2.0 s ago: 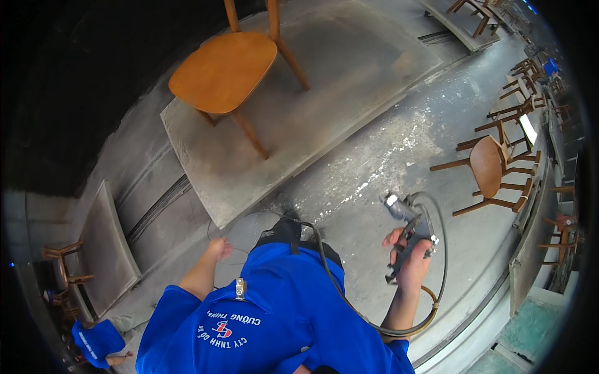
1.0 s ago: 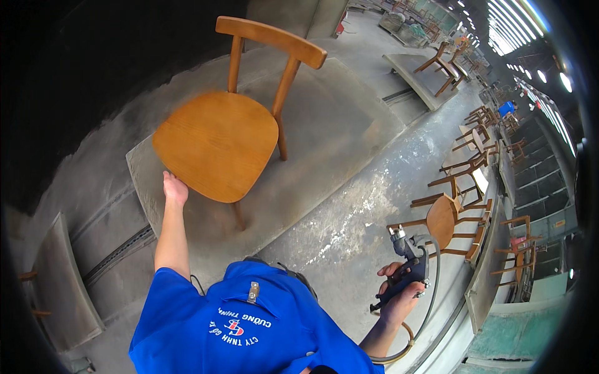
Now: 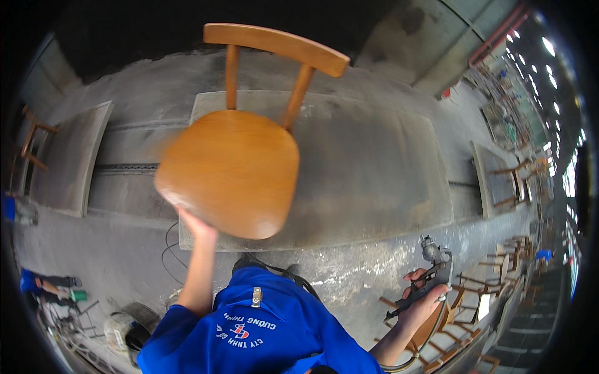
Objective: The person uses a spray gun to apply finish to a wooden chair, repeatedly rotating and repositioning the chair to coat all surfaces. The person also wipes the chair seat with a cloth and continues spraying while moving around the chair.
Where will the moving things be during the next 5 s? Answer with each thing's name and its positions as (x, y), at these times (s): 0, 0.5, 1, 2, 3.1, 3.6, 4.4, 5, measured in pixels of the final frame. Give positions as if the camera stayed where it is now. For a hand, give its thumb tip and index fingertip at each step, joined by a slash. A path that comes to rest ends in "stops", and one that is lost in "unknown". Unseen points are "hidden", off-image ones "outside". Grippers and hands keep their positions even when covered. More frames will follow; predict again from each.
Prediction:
metal spray gun: (436, 269) (395, 256) (395, 252) (380, 275) (408, 280) (338, 285) (382, 310) (420, 300)
wooden chair: (229, 172) (275, 159) (276, 158) (281, 163) (282, 158) (280, 157) (298, 102) (294, 94)
dark spray hose: (398, 367) (408, 341) (403, 343) outside outside outside (290, 353) (343, 332)
left hand: (176, 206)/(190, 196) (285, 209)/(288, 217) (256, 212)/(265, 185) (259, 217)/(266, 192) (261, 213)/(267, 187) (263, 213)/(270, 188) (286, 103)/(277, 79) (251, 75)/(239, 65)
right hand: (448, 286)/(426, 271) (415, 273)/(382, 261) (411, 275)/(381, 258) (378, 306)/(367, 277) (402, 318)/(392, 280) (344, 334)/(341, 260) (384, 334)/(365, 309) (437, 308)/(410, 299)

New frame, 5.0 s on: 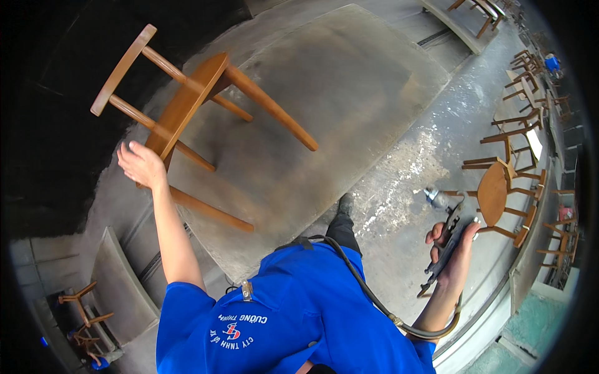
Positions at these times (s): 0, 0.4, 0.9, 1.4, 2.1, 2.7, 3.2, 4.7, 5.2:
metal spray gun: (456, 220) (440, 121) (460, 147) (406, 109) (345, 117) (283, 195) (280, 196) (401, 283) (345, 352)
wooden chair: (187, 108) (173, 123) (156, 129) (146, 127) (149, 125) (169, 107) (167, 109) (253, 153) (253, 153)
dark spray hose: (379, 304) (424, 212) (430, 205) (393, 168) (367, 174) (328, 262) (299, 280) (386, 342) (325, 360)
left hand: (134, 143)/(123, 143) (123, 152)/(113, 158) (107, 154)/(100, 160) (98, 158)/(91, 162) (101, 160)/(94, 162) (120, 128)/(113, 129) (133, 122)/(120, 122) (202, 277)/(188, 281) (233, 295)/(233, 293)
right hand: (481, 222)/(443, 224) (460, 114)/(432, 135) (481, 143)/(456, 165) (434, 111)/(399, 126) (345, 119)/(341, 128) (281, 206)/(283, 185) (273, 205)/(279, 202) (407, 285)/(393, 297) (342, 363)/(345, 350)

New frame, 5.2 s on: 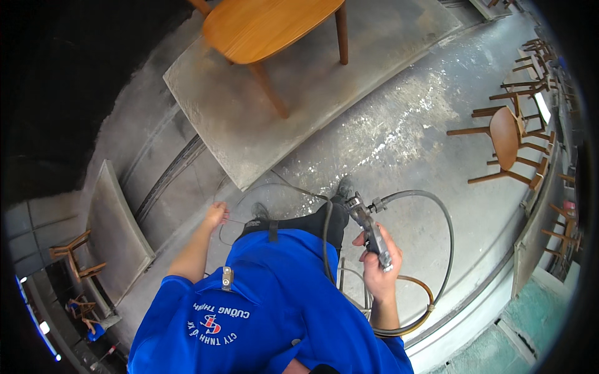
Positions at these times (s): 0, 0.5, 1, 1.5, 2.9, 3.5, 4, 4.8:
metal spray gun: (369, 229) (243, 277) (217, 257) (176, 181) (90, 134) (154, 48) outside (175, 108)
dark spray hose: (332, 280) (272, 297) (264, 284) (271, 259) (237, 223) (247, 195) (252, 175) (232, 210)
left hand: (225, 203)/(226, 204) (200, 216)/(201, 220) (202, 214)/(206, 216) (203, 222)/(207, 223) (185, 190)/(190, 192) (180, 190)/(186, 193) (182, 178)/(187, 181) (190, 183)/(196, 182)
right hand: (365, 247)/(368, 228) (230, 287)/(247, 274) (211, 264)/(218, 253) (178, 197)/(176, 171) (102, 150)/(78, 121) (152, 66)/(154, 29) (175, 9)/outside (167, 116)/(180, 95)

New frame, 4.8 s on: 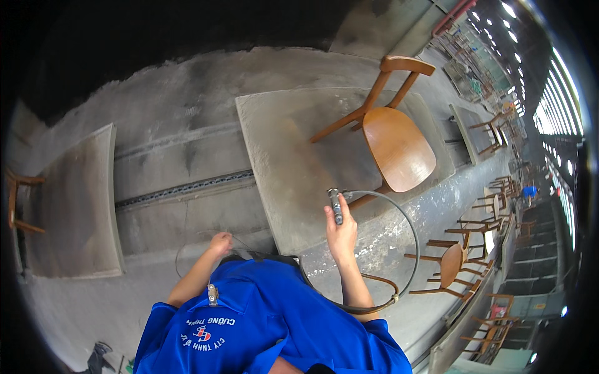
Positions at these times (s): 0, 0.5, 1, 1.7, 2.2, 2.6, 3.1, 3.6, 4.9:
metal spray gun: (335, 205) (309, 204) (243, 209) (108, 282) (67, 306) (59, 333) hidden hidden hidden
dark spray hose: (314, 288) (302, 267) (219, 323) (141, 363) (96, 350) (79, 344) (60, 331) hidden hidden
left hand: (231, 236)/(230, 234) (292, 258)/(288, 254) (161, 328)/(164, 330) outside outside (86, 365)/(87, 363) (69, 341)/(68, 337) (55, 331)/(53, 324) (24, 245)/(26, 242)
right hand: (327, 207)/(340, 196) (316, 193)/(305, 188) (245, 190)/(241, 209) (102, 280)/(111, 287) (65, 310)/(71, 313) (57, 334)/(65, 336) unknown

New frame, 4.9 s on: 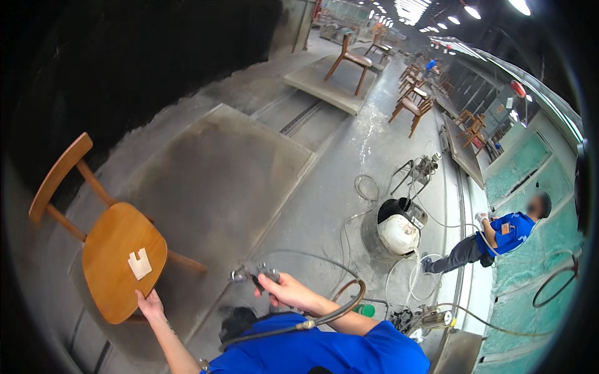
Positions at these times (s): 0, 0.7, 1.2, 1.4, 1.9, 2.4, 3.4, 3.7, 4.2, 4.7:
metal spray gun: (259, 274) (293, 273) (275, 277) (266, 275) (267, 276) (296, 276) (311, 284) stops
wooden chair: (124, 260) (131, 278) (171, 267) stops
small notched masking card: (139, 264) (166, 272) (184, 279) (192, 281) (110, 267) (147, 275) (118, 238) (117, 235) (111, 248) (111, 248)
small notched masking card: hidden (170, 268) (191, 275) (200, 277) (116, 265) (158, 278) (160, 280) (160, 280) (160, 277) (135, 224)
dark spray hose: (285, 329) (274, 333) (256, 332) (248, 329) (245, 329) (270, 327) (282, 332) (281, 331) (284, 332) (288, 336)
left hand: (134, 290)/(138, 285) (181, 291)/(162, 274) (195, 290)/(177, 272) (201, 298)/(192, 280) (105, 269)/(106, 269) (143, 279)/(129, 259) (118, 249)/(116, 240) (117, 251)/(113, 232) (157, 284)/(141, 279) (131, 234)/(126, 232)
right hand: (259, 274)/(257, 290) (307, 274)/(295, 277) (283, 278)/(276, 282) (276, 277)/(271, 282) (275, 278)/(269, 281) (307, 277)/(296, 280) (324, 286)/(311, 291) stops

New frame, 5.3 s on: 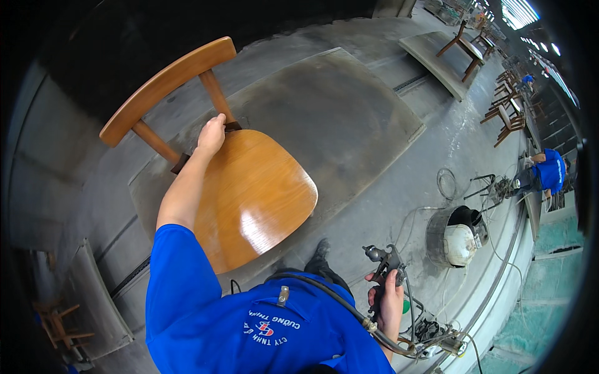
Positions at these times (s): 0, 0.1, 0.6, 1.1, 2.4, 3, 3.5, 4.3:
metal spray gun: (387, 264) (388, 263) (384, 261) (377, 259) (387, 261) (374, 309) outside outside
wooden chair: (251, 198) (251, 198) (251, 198) (263, 209) (224, 155) (188, 164) (228, 241) (242, 238)
small notched masking card: (231, 126) (230, 126) (236, 138) (236, 138) (236, 138) (236, 138) hidden hidden
dark spray hose: (337, 295) (339, 298) (344, 306) (340, 310) (337, 310) (312, 357) outside outside
left hand: (222, 126)/(222, 124) (221, 126)/(222, 123) (217, 132)/(217, 127) (166, 73)/(150, 85) (164, 135)/(179, 135) (145, 139)/(146, 145) (183, 268)/(180, 262) (243, 320)/(245, 314)
right hand: (397, 269)/(379, 270) (396, 269)/(379, 270) (387, 269)/(371, 269) (382, 264)/(364, 269) (391, 263)/(373, 265) (377, 318)/(357, 312) outside/(338, 370) outside/(414, 371)

